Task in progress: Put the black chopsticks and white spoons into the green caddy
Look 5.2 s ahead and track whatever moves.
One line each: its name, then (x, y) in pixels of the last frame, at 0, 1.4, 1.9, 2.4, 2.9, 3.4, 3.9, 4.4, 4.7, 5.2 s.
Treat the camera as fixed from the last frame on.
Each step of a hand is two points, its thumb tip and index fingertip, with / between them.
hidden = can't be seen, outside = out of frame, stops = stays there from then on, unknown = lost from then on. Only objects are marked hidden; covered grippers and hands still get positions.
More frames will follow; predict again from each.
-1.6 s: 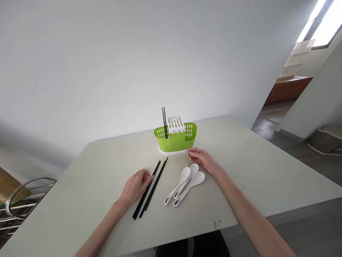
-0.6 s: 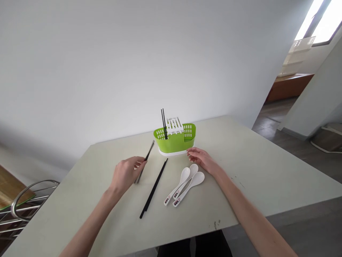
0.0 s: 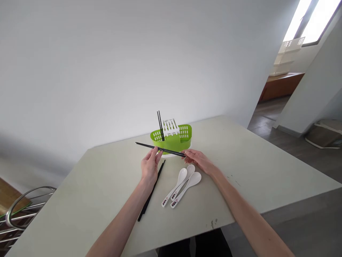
pair of black chopsticks: (161, 149) (160, 147) (140, 118) (155, 127) (157, 126) (159, 127) stops
pair of black chopsticks: (152, 191) (152, 191) (152, 191) (152, 191) (152, 191) (152, 191) (152, 191) (148, 192) (145, 178) (153, 150)
left hand: (157, 148)/(157, 149) (157, 145)/(156, 146) (142, 118)/(139, 120) (158, 130)/(155, 129) (161, 130)/(157, 129) (160, 128)/(157, 128) (153, 151)/(150, 154) (151, 182)/(151, 184) (140, 179)/(143, 184) (152, 149)/(151, 151)

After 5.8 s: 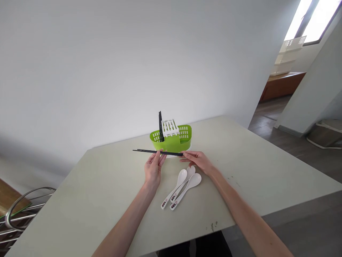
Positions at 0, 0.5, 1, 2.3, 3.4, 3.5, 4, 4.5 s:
pair of black chopsticks: (159, 152) (161, 152) (162, 150) (149, 123) (158, 129) stops
left hand: (159, 151)/(158, 154) (163, 151)/(161, 154) (165, 150)/(163, 153) (151, 121)/(147, 122) (144, 130)/(145, 132) (139, 137)/(140, 140) (134, 160)/(138, 164) (137, 162)/(139, 165)
right hand: (184, 154)/(180, 153) (184, 154)/(181, 153) (184, 155)/(181, 153) (184, 154)/(182, 153) (184, 153)/(183, 153) (184, 153)/(183, 153) (183, 158)/(182, 159) (178, 174)/(184, 173)

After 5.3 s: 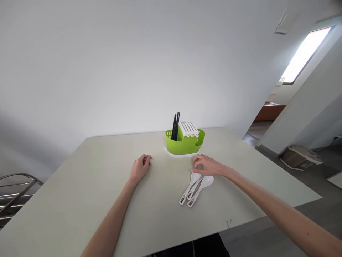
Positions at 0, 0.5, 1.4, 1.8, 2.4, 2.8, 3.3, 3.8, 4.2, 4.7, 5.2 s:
white plastic spoon: (190, 187) (185, 181) (174, 128) (169, 135) stops
white plastic spoon: (196, 186) (196, 186) (196, 186) (196, 186) (196, 186) (196, 186) (196, 186) (196, 182) (180, 164) (173, 133) (168, 133)
right hand: (192, 171)/(197, 172) (189, 164)/(194, 168) (174, 115)/(179, 116) (169, 128)/(167, 129) (161, 128)/(163, 129) (164, 122)/(166, 124) (196, 156)/(196, 159) (203, 169)/(201, 170) (185, 146)/(185, 148) (175, 122)/(175, 124) (168, 134)/(166, 132)

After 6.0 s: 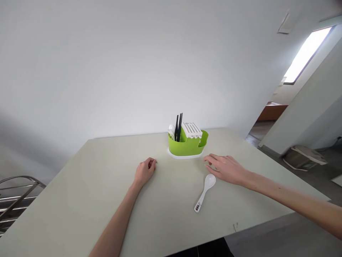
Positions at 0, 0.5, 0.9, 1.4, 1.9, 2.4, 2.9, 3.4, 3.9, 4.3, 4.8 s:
white plastic spoon: (170, 134) (170, 134) (170, 134) (170, 134) (170, 134) (170, 134) (174, 130) (181, 130) stops
white plastic spoon: (205, 191) (199, 195) (188, 145) (179, 138) (180, 140) (189, 135) stops
left hand: (155, 161)/(156, 165) (156, 161)/(156, 165) (156, 161)/(156, 165) (155, 162)/(156, 166) (155, 161)/(156, 165) (154, 151)/(154, 155) (172, 123)/(166, 125) (171, 127)/(169, 127) (160, 128)/(158, 124) (143, 153)/(146, 153) (140, 161)/(143, 161)
right hand: (208, 166)/(206, 165) (203, 182)/(205, 182) (196, 132)/(195, 134) (182, 131)/(183, 135) (183, 141)/(181, 139) (228, 177)/(224, 165) (232, 173)/(231, 163) (233, 173)/(231, 164) (234, 174)/(231, 165) (234, 176)/(231, 168) (234, 177)/(232, 169)

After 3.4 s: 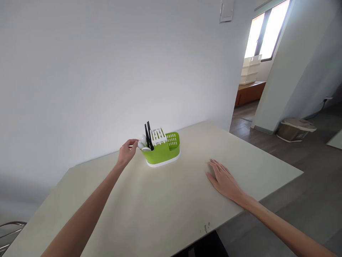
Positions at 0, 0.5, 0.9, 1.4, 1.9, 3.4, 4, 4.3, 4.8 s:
white plastic spoon: (142, 146) (167, 137) stops
green utensil caddy: (161, 150) (161, 150) (161, 150) (161, 150) (161, 150) (186, 143) stops
left hand: (138, 142)/(139, 142) (127, 146)/(126, 142) (116, 175)/(121, 174) (115, 184)/(120, 182) (116, 185)/(120, 183) (112, 189)/(117, 188) stops
right hand: (207, 173)/(207, 163) (209, 174)/(207, 165) (209, 176)/(208, 167) (210, 177)/(209, 168) (190, 168)/(188, 154) (199, 152)/(197, 142) (200, 158)/(203, 151) (201, 153)/(202, 146) (201, 153)/(203, 146)

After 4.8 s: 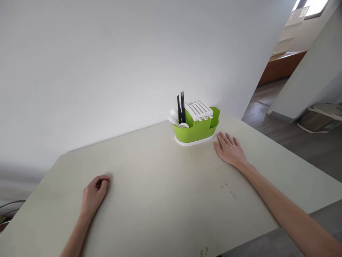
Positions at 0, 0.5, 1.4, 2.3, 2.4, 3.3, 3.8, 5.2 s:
green utensil caddy: (196, 128) (196, 128) (196, 128) (194, 132) (193, 133) (174, 149) (171, 148) (174, 150)
left hand: (106, 181)/(109, 180) (105, 185)/(109, 184) (110, 204)/(116, 202) (114, 205)/(121, 202) (114, 206)/(121, 203) (121, 228)/(129, 228) (123, 229)/(131, 228) (128, 239)/(136, 241)
right hand: (216, 143)/(218, 134) (216, 145)/(218, 136) (217, 145)/(224, 129) (206, 152)/(206, 135) (205, 154)/(205, 137) (193, 180)/(189, 157) (199, 182)/(193, 155) (215, 171)/(213, 158)

